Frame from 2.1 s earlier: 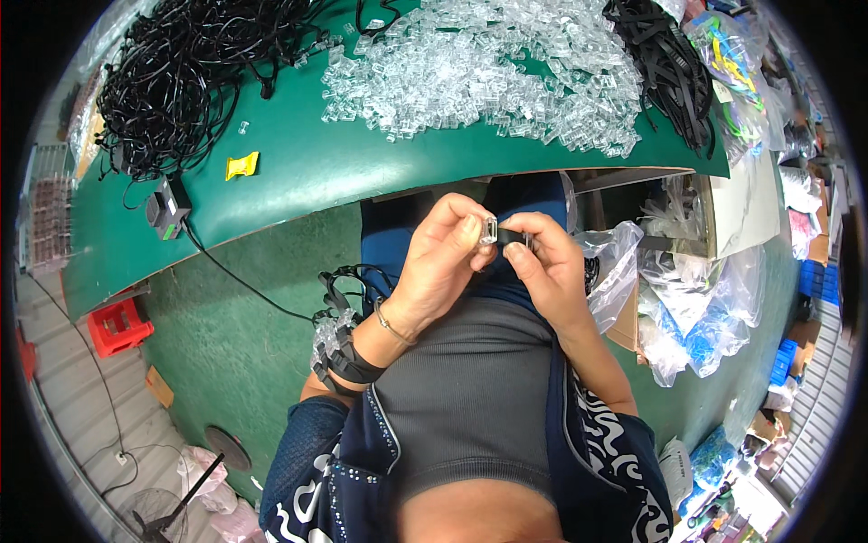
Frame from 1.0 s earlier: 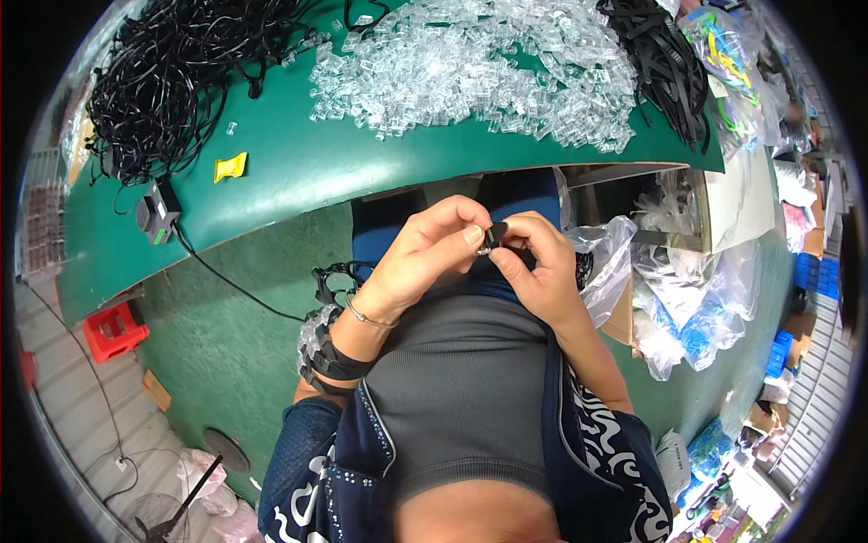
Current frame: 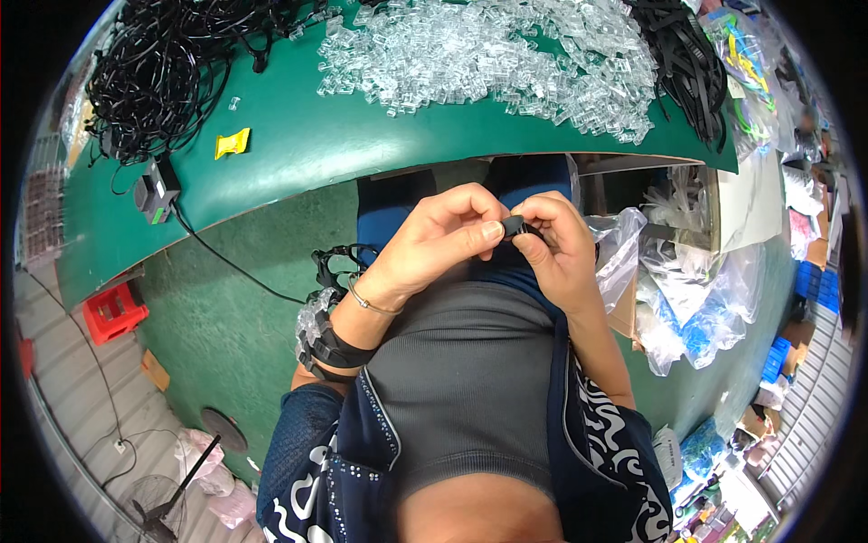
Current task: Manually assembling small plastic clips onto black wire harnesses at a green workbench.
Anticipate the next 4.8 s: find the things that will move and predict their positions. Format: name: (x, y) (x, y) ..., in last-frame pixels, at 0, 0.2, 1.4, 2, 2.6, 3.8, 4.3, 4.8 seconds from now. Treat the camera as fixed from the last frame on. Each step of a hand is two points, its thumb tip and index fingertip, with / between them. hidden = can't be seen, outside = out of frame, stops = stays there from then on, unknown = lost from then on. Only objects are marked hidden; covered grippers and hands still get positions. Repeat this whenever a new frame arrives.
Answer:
clear plastic buckle: (475, 257) (473, 255) (468, 233) (484, 244) (501, 255) (481, 223) hidden hidden
flat black strap: (514, 227) (502, 241) (514, 236) (521, 269) (526, 247) (498, 185) hidden hidden
left hand: (495, 229)/(494, 229) (485, 228)/(483, 237) (504, 240)/(493, 230) (505, 261)/(506, 274) (507, 239)/(505, 261) (472, 204)/(498, 200) (533, 167)/(548, 166) (471, 178)/(480, 170)
right hand: (515, 235)/(520, 214) (504, 249)/(513, 221) (524, 236)/(530, 236) (536, 264)/(533, 290) (511, 260)/(515, 233) (472, 247)/(477, 242) (366, 59)/(371, 51) outside

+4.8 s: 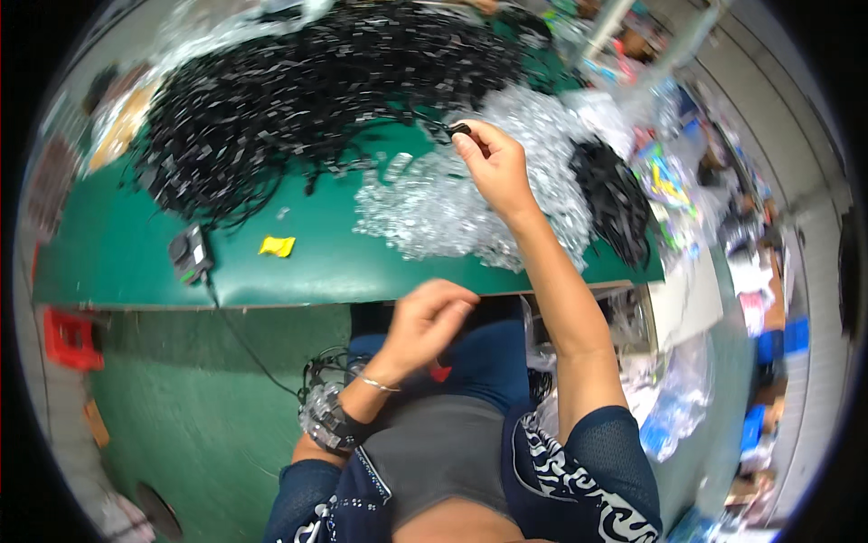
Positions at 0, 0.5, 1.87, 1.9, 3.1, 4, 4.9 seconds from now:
black cord harness with end clips: (456, 130) (534, 327) (520, 311) (517, 312) (522, 342) (529, 360) (525, 377)
left hand: (461, 307)/(467, 302) (510, 344)/(513, 323) (495, 317)/(508, 312) (493, 317)/(506, 310) (498, 357)/(508, 339) (497, 373)/(516, 351) (501, 382)/(504, 371)
right hand: (455, 139)/(454, 129) (530, 333)/(524, 325) (546, 338)/(538, 329) (529, 347)/(520, 340) (522, 361)/(510, 358) (523, 366)/(515, 367) (532, 366)/(521, 367)

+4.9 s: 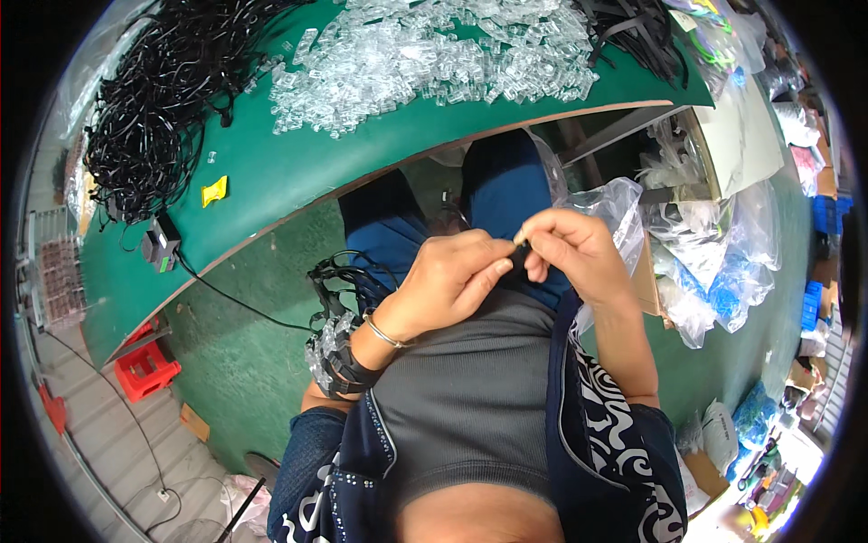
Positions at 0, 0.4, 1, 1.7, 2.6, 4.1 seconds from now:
black cord harness with end clips: (519, 254) (531, 259) (533, 265) (516, 213) (469, 177) hidden
flat black strap: (522, 250) (545, 228) (566, 231) (567, 151) (486, 153) (448, 147)
left hand: (501, 260)/(504, 244) (514, 273)/(519, 265) (518, 275)/(521, 262) (467, 152)/(459, 143) (454, 141)/(463, 137) (265, 90)/(270, 71)
right hand: (542, 230)/(528, 232) (566, 192)/(569, 193) (624, 167)/(609, 183) (565, 165)/(550, 172) (497, 166)/(503, 169) (468, 167)/(470, 152)

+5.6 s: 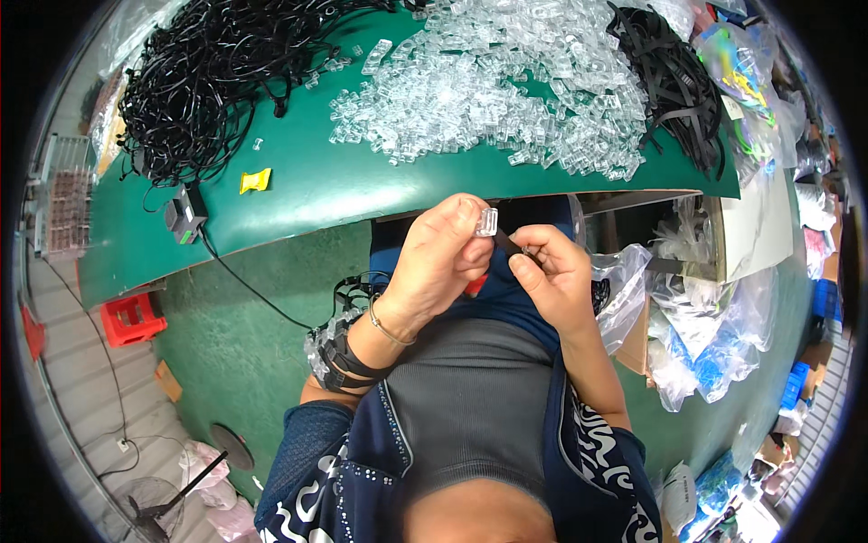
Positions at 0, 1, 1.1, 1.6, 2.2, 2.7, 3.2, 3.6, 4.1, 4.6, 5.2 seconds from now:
black cord harness with end clips: hidden hidden hidden hidden hidden hidden hidden (504, 245) (500, 271) (523, 289) (527, 270)
flat black strap: (507, 244) (502, 255) (507, 253) (517, 266) (488, 284) (524, 283) (525, 273) (527, 274) (436, 245) hidden hidden
small clear plastic slider: hidden hidden hidden (504, 266) (510, 275) (515, 283) (516, 273) (517, 272) (443, 245) hidden hidden
clear plastic buckle: (487, 223) (490, 268) (488, 273) (479, 278) (468, 284) (479, 282) (489, 280) (484, 271) (411, 242) (499, 239) (476, 257)
left hand: (465, 200)/(491, 214) (488, 244)/(498, 249) (485, 245)/(490, 256) (494, 263)/(505, 267) (506, 296)/(499, 299) (506, 274)/(510, 296) (488, 265)/(500, 280) (479, 264)/(486, 274) (393, 223)/(397, 222) (535, 254)/(539, 262) (511, 269)/(528, 252)
right hand: (516, 258)/(514, 240) (504, 269)/(511, 250) (501, 270)/(510, 249) (498, 275)/(510, 251) (512, 282)/(514, 303) (498, 285)/(507, 261) (502, 290)/(512, 257) (512, 287)/(518, 258) (512, 276)/(515, 244) (452, 373)/(468, 351) (712, 100)/(709, 104)

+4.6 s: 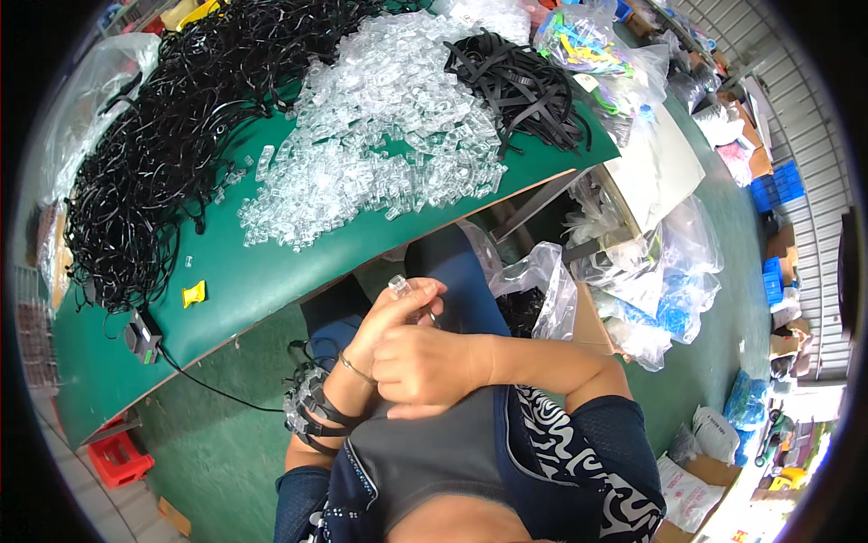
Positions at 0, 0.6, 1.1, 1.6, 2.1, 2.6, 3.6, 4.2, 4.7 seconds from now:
black cord harness with end clips: (431, 319) (430, 303) (412, 282) (397, 288) (413, 296) (418, 301) (441, 352) (448, 331) (461, 329)
clear plastic buckle: (399, 286) (384, 308) (369, 302) (364, 323) (384, 336) (391, 341) (403, 365) (411, 341) (430, 335)
flat black strap: hidden (553, 95) (466, 268) (418, 296) (421, 308) (424, 311) (444, 346) (457, 300) (450, 289)
left hand: (433, 287)/(441, 292) (415, 306)/(427, 288) (404, 295)/(418, 279) (397, 309)/(404, 283) (412, 315)/(413, 289) (418, 323)/(417, 299) (431, 360)/(433, 350) (437, 335)/(439, 331) (448, 333)/(449, 325)
right hand: (398, 410)/(402, 385) (557, 85)/(556, 89) (484, 273)/(474, 264) (432, 308)/(427, 303) (427, 302)/(422, 305) (432, 308)/(428, 313) (451, 329)/(442, 332) (456, 311)/(441, 320) (453, 296)/(451, 295)

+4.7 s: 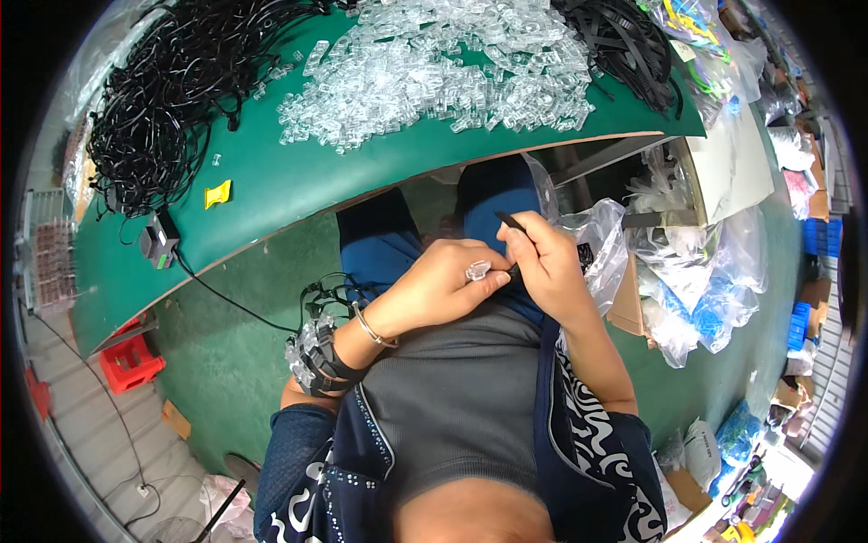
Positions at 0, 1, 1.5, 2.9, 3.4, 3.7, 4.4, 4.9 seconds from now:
black cord harness with end clips: (514, 271) (493, 249) (488, 255) hidden (512, 254) hidden hidden hidden
clear plastic buckle: (477, 270) (446, 134) (445, 134) (426, 220) (452, 211) (475, 216) (450, 222) (448, 238)
flat black strap: (510, 223) (515, 189) (508, 196) (499, 245) (515, 207) (500, 218) (471, 235) (471, 243)
left hand: (499, 272)/(501, 263) (453, 135)/(447, 119) (450, 138)/(444, 126) (465, 222)/(462, 232) (477, 221)/(487, 207) (472, 226)/(484, 226) (429, 213)/(447, 238) (425, 226)/(447, 247)
right hand: (512, 232)/(509, 230) (519, 203)/(510, 205) (511, 210)/(502, 209) (466, 248)/(482, 226) (535, 224)/(538, 211) (521, 231)/(516, 213) (480, 242)/(473, 227) (486, 240)/(472, 230)

